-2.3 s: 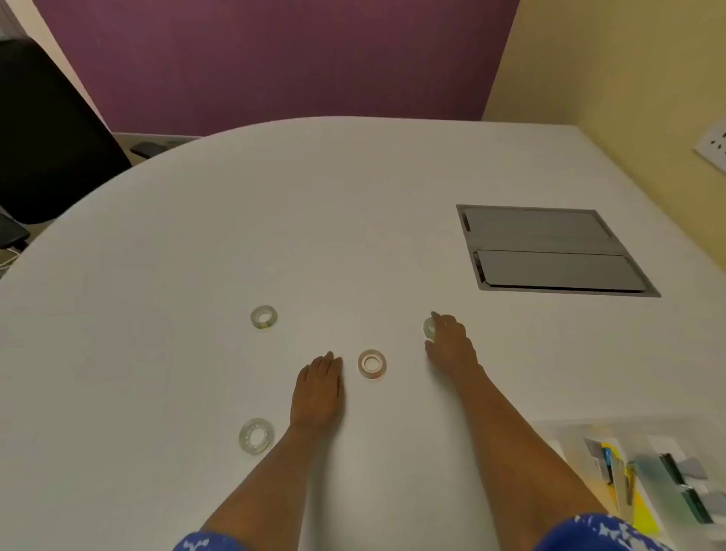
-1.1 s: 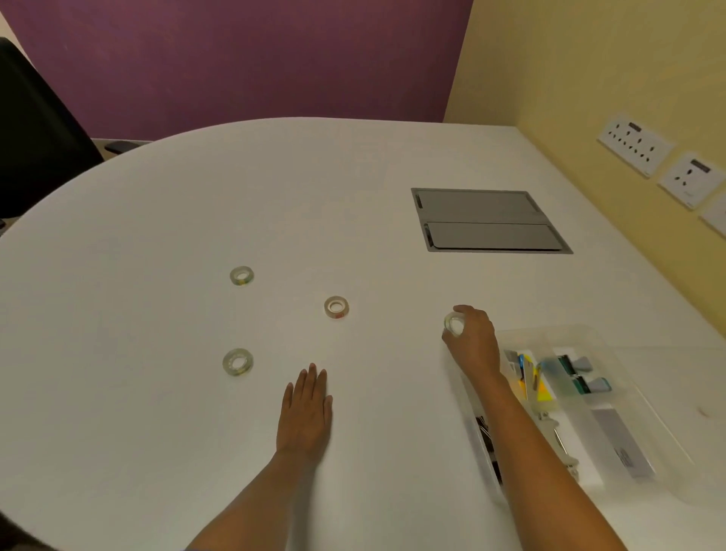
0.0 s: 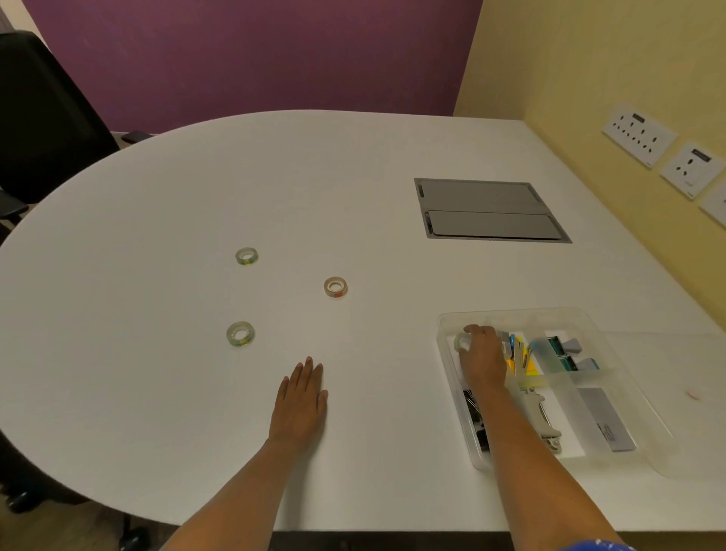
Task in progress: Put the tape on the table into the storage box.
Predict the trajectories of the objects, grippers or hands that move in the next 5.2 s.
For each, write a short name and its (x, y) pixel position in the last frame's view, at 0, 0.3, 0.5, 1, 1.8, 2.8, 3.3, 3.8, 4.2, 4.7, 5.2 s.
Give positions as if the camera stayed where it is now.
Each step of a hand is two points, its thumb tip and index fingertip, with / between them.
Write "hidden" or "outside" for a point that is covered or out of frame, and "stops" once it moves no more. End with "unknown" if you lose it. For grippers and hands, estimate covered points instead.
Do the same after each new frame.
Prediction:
tan tape roll: (336, 286) (336, 286) (336, 286) (336, 286) (332, 287) (419, 306) (474, 344) (469, 344) (468, 344) (467, 343) (477, 345)
left hand: (320, 386)/(315, 358) (320, 385)/(315, 357) (320, 387)/(316, 357) (320, 360)/(312, 331) (320, 327)/(311, 302) (314, 360)/(303, 333) (314, 389)/(299, 358) (314, 391)/(301, 360) (314, 391)/(301, 360) (314, 391)/(299, 361) (307, 369)/(297, 341)
right hand: (466, 351)/(466, 336) (469, 351)/(462, 345) (464, 333)/(460, 328) (376, 299)/(376, 289) (317, 294)/(333, 271) (411, 313)/(424, 289) (467, 353)/(480, 332) (478, 354)/(473, 328) (481, 357)/(471, 335) (478, 355)/(469, 333) (429, 306)/(427, 289)

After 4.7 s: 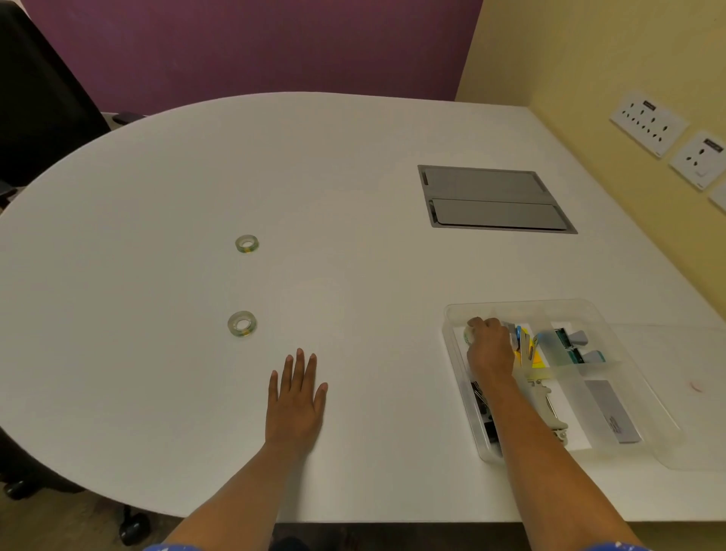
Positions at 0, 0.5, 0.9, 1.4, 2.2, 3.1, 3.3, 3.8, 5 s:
clear greenish tape roll: (247, 243) (247, 243) (247, 243) (247, 243) (267, 255) (439, 290) (467, 309) (459, 330) (459, 329)
left hand: (319, 382)/(304, 352) (311, 360)/(300, 332) (269, 306)/(261, 285) (221, 283)/(216, 268) (220, 282)/(216, 264) (348, 333)/(341, 311) (358, 345)/(349, 321) (356, 355)/(346, 330) (309, 352)/(301, 327)
right hand: (485, 347)/(476, 325) (436, 297)/(434, 280) (359, 267)/(356, 250) (273, 253)/(272, 239) (262, 258)/(270, 249) (434, 298)/(441, 274) (460, 319)/(464, 294) (458, 342)/(457, 321) (309, 306)/(306, 289)

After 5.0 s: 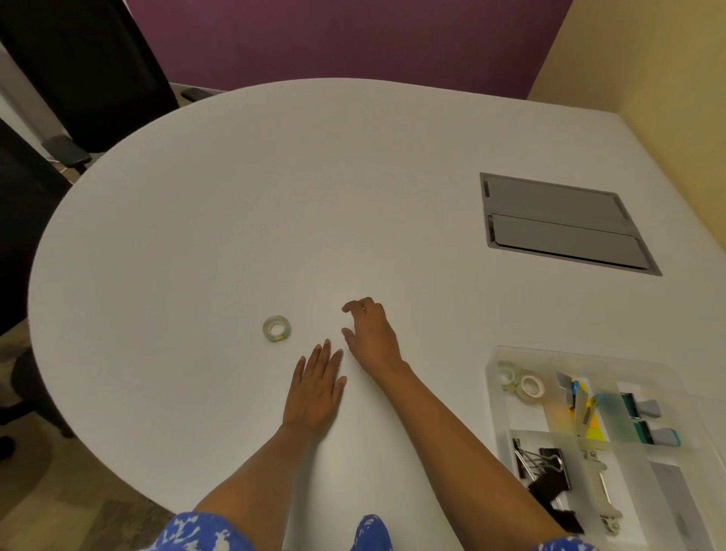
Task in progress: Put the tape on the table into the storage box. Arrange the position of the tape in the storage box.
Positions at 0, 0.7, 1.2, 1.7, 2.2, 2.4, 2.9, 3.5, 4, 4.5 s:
clear greenish tape roll: (277, 328) (305, 315) (327, 305) (487, 336) (518, 394) (516, 398) (516, 407) (519, 417) hidden hidden
left hand: (340, 372)/(335, 343) (322, 369)/(319, 334) (320, 361)/(320, 332) (382, 387)/(377, 354) (416, 410)/(408, 375) (415, 410)/(408, 376) (416, 411)/(409, 377) (448, 389)/(447, 369) (528, 384)/(526, 348) (508, 385)/(517, 355)
right hand: (347, 325)/(346, 305) (264, 339)/(262, 315) (320, 310)/(319, 292) (480, 349)/(486, 327) (512, 406)/(515, 378) (510, 410)/(512, 380) (513, 403)/(511, 382) (539, 386)/(535, 376) (551, 382)/(541, 365) (539, 383)/(528, 360)

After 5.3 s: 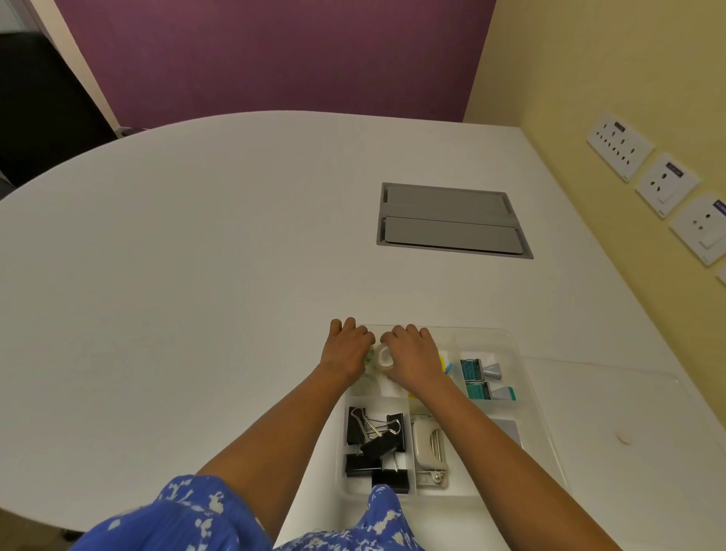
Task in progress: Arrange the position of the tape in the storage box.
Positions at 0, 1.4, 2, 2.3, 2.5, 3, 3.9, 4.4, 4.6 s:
tan tape roll: (386, 357) (402, 344) (387, 368) (385, 381) (385, 381) (387, 388) stops
left hand: (359, 357)/(368, 334) (384, 368)/(378, 342) (376, 361)/(377, 342) (371, 364)/(377, 349) (371, 366)/(375, 352) (370, 362)/(374, 336) (370, 362)/(370, 338) (374, 364)/(373, 338) (373, 364)/(370, 343)
right hand: (387, 360)/(385, 335) (403, 359)/(395, 329) (383, 385)/(380, 347) (392, 379)/(379, 352) (391, 375)/(378, 354) (384, 353)/(386, 347) (376, 362)/(393, 352) (379, 357)/(389, 350) (393, 359)/(393, 349)

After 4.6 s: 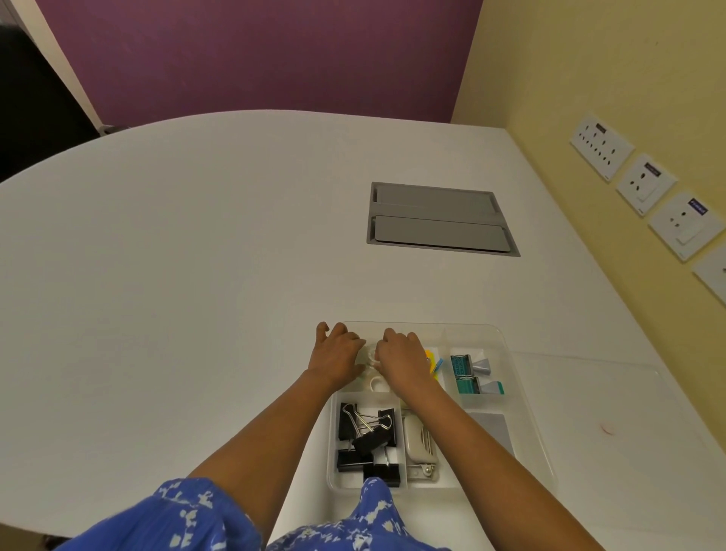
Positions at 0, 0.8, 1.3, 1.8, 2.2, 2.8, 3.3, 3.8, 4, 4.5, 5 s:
left hand: (364, 361)/(361, 341) (354, 371)/(361, 340) (356, 370)/(360, 341) (367, 359)/(362, 339) (367, 360)/(362, 344) (365, 352)/(364, 338) (357, 344)/(361, 329) (345, 365)/(349, 351) (357, 370)/(362, 356) (505, 350)/(498, 333) (577, 399)/(543, 370)
right hand: (384, 356)/(384, 346) (374, 354)/(369, 334) (369, 381)/(366, 365) (377, 351)/(376, 332) (375, 352)/(374, 339) (377, 347)/(375, 333) (372, 344)/(373, 320) (386, 378)/(392, 346) (401, 381)/(405, 348) (557, 360)/(559, 337) (666, 413)/(685, 395)

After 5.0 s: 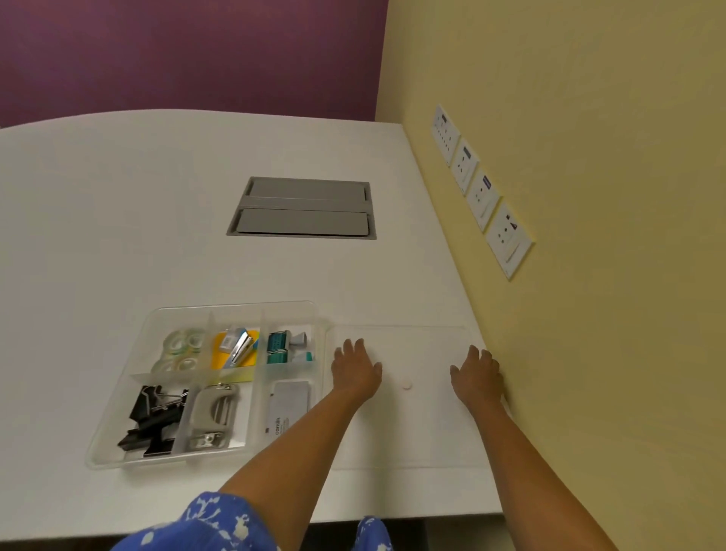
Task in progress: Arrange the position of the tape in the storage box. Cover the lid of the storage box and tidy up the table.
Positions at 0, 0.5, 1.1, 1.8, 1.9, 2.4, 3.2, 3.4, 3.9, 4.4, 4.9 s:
clear plastic box lid with red dot: (406, 387) (413, 385) (427, 330) (312, 242) (290, 246) (243, 259) (233, 339) (233, 353) (237, 361) (236, 374) (240, 376)
left hand: (376, 360)/(355, 338) (374, 343)/(339, 339) (394, 240)/(363, 236) (191, 208)/(202, 205) (179, 220)/(181, 210) (142, 266)/(155, 251) (137, 290)/(149, 310) (142, 307)/(142, 312) (136, 310)/(141, 311) (135, 331)/(138, 334) (144, 320)/(152, 330)
right hand: (456, 364)/(476, 348) (472, 359)/(484, 346) (485, 338)/(494, 342) (438, 248)/(419, 245) (415, 246)/(399, 257) (326, 266)/(344, 260) (309, 296)/(323, 298) (309, 313)/(326, 309) (321, 332)/(334, 326) (316, 341)/(329, 333) (315, 309)/(322, 317)

